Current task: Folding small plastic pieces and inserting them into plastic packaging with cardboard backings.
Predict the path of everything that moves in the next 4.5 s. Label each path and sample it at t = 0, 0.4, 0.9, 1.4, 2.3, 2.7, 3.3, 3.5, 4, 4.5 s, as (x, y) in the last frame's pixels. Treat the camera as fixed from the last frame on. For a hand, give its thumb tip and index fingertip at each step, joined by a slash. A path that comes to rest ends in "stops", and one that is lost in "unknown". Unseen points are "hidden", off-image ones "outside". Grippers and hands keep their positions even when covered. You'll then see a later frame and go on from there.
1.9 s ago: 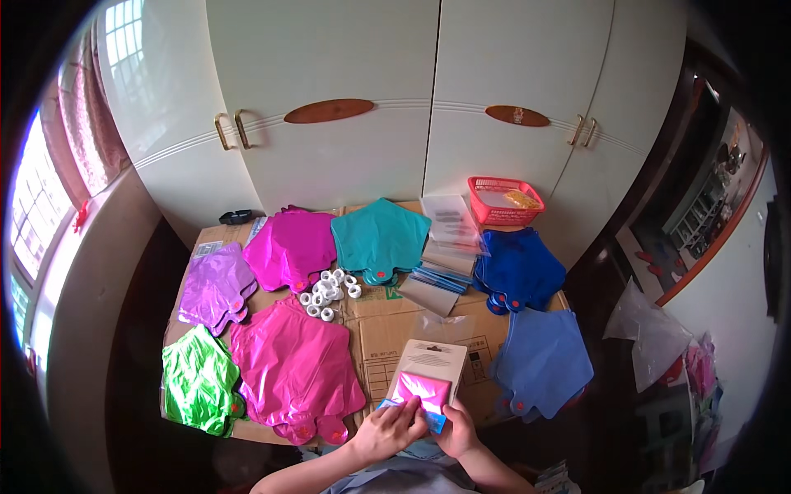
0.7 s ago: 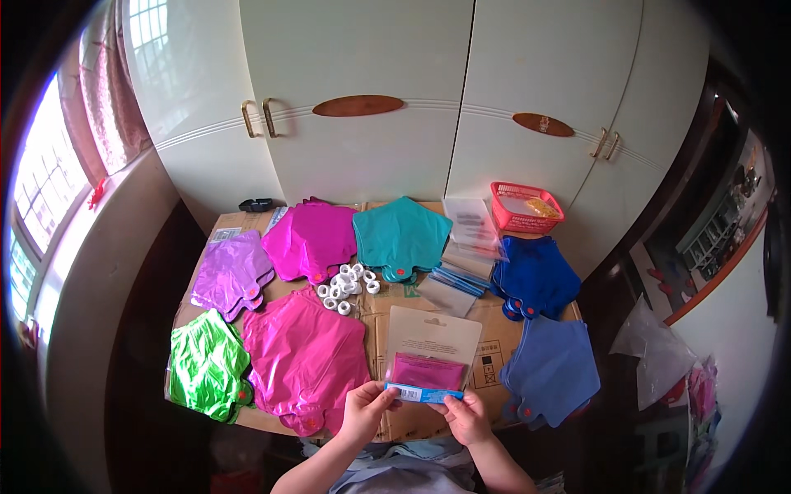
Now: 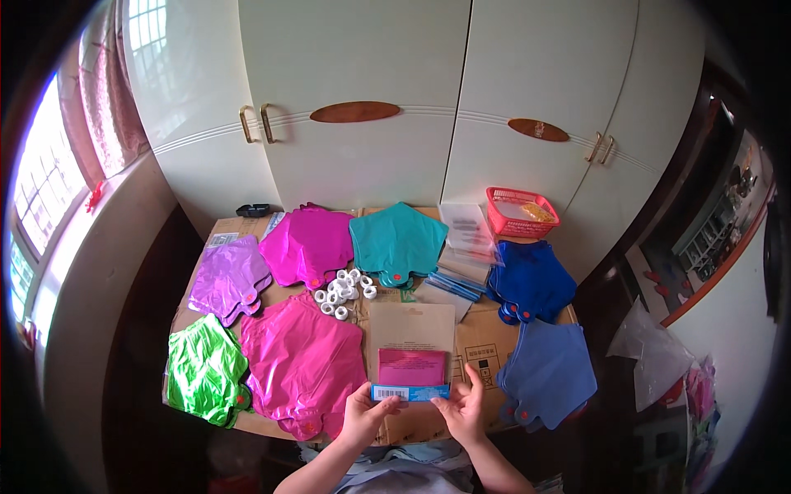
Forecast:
clear packet with cardboard backing and folded pink foil balloon: (412, 353) (414, 353) (405, 378) (402, 395) (402, 400) (403, 408) (401, 411) (403, 404) (409, 411) (406, 402)
left hand: (396, 397)/(392, 388) (395, 398)/(391, 389) (371, 408)/(374, 400) (364, 417)/(368, 410) (364, 420)/(367, 415) (364, 421)/(368, 416) (364, 423)/(367, 421) (363, 422)/(366, 416) (363, 428)/(367, 424) (365, 419)/(367, 415)
right hand: (437, 396)/(449, 375) (433, 402)/(442, 387) (476, 374)/(479, 355) (456, 379)/(448, 376) (457, 389)/(452, 385) (457, 395)/(447, 390) (457, 408)/(451, 404) (462, 400)/(455, 395) (468, 400)/(455, 402) (459, 387)/(438, 378)

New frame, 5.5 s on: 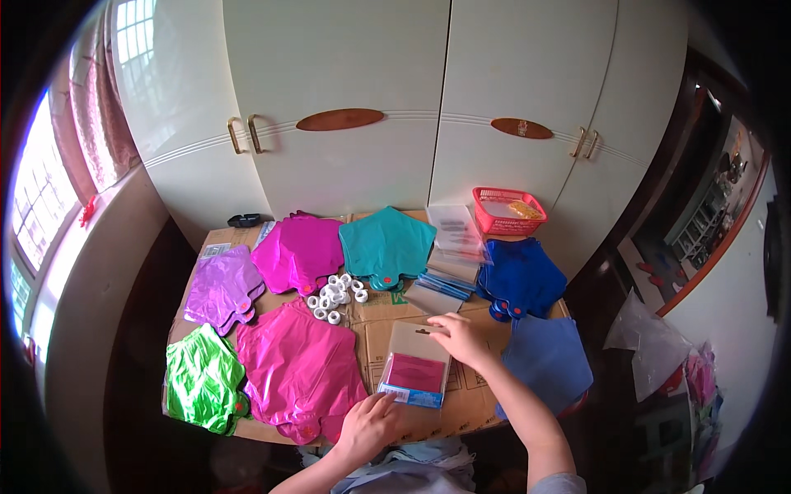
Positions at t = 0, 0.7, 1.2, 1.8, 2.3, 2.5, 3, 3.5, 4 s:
thin translucent plastic straw: hidden hidden hidden (444, 392) (438, 388) (439, 371) (438, 363) (435, 360) (434, 357)
left hand: (395, 422)/(401, 402) (394, 415)/(404, 396) (404, 411)/(404, 393) (405, 406)/(401, 398) (402, 407)/(401, 398) (403, 409)/(402, 399) (402, 414)/(402, 398) (403, 415)/(401, 398) (435, 414)/(436, 407)
right hand: (432, 333)/(432, 322) (450, 300)/(448, 299) (464, 273)/(467, 270) (462, 416)/(458, 415) (440, 419)/(442, 415) (445, 401)/(444, 394) (445, 410)/(443, 383) (443, 396)/(442, 384) (450, 391)/(443, 384)

